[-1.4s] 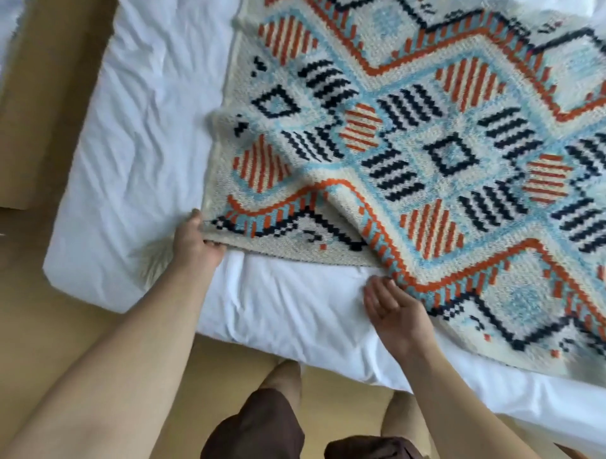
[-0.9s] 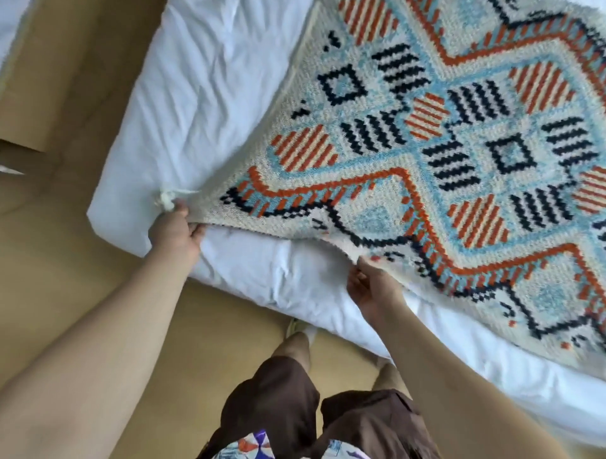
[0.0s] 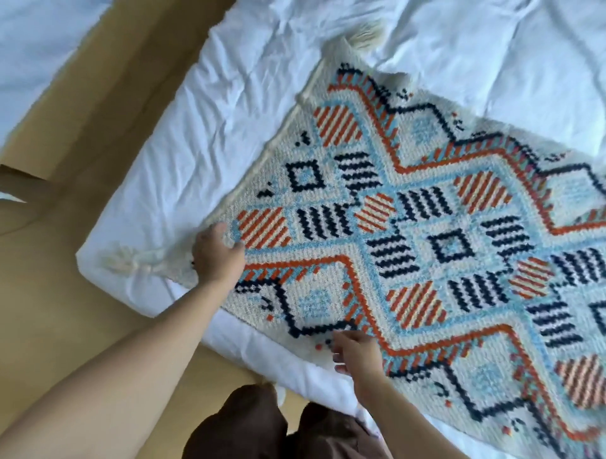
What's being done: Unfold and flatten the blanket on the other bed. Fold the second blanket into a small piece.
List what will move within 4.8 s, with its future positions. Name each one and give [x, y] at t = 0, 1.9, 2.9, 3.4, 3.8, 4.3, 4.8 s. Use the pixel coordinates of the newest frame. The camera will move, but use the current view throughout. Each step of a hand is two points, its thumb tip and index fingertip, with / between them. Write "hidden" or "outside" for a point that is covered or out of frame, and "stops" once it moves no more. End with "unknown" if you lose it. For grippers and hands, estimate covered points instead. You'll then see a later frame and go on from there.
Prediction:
patterned woven blanket with tassels: [440, 246] [333, 201] outside [571, 307] [596, 327] [588, 333] [573, 338]
left hand: [240, 241]/[226, 225] [219, 234]/[202, 241] outside [453, 451]/[452, 391] [423, 407]/[433, 393] [372, 402]/[375, 387] [396, 379]/[387, 381]
right hand: [335, 336]/[333, 344] [315, 69]/[311, 58] outside outside outside outside outside

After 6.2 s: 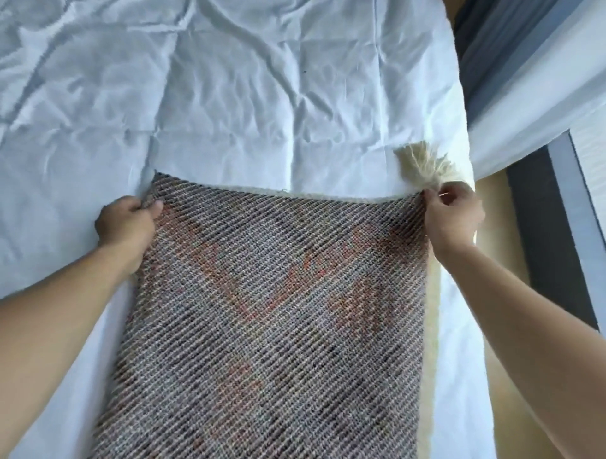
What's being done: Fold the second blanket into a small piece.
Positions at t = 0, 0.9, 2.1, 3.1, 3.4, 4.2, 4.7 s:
patterned woven blanket with tassels: [279, 341] [258, 407] outside [262, 341] outside outside outside
left hand: [164, 201]/[155, 216] outside outside [110, 421]/[107, 425] outside outside [340, 412]/[314, 340]
right hand: [429, 186]/[433, 193] outside outside [390, 434]/[394, 434] outside outside outside

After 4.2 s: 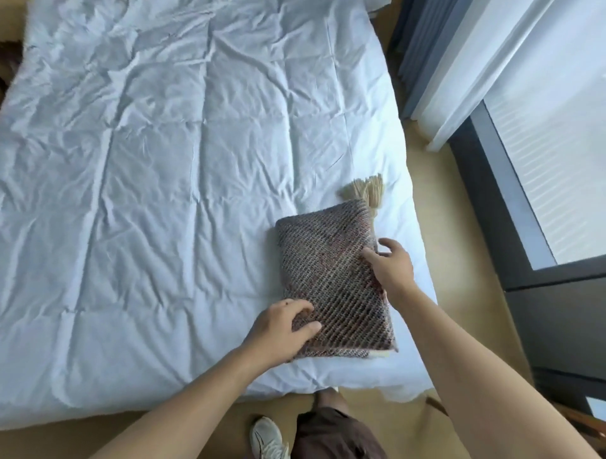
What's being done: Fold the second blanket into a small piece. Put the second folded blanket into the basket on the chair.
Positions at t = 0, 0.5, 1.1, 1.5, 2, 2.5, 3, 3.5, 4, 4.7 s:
patterned woven blanket with tassels: [333, 279] [333, 282] [314, 230] [299, 251] [299, 255] [298, 256] [318, 268] outside outside outside
left hand: [319, 322]/[313, 304] [332, 237]/[314, 212] [273, 200]/[262, 197] [257, 251]/[229, 241] [295, 255]/[279, 234] [265, 252]/[245, 258] [276, 242]/[264, 221] outside/[578, 440] outside outside
right hand: [361, 248]/[376, 240] [337, 346]/[341, 357] [372, 218]/[369, 226] [344, 230]/[369, 224] [316, 249]/[331, 226] [331, 243]/[343, 245] [385, 263]/[397, 262] outside unknown

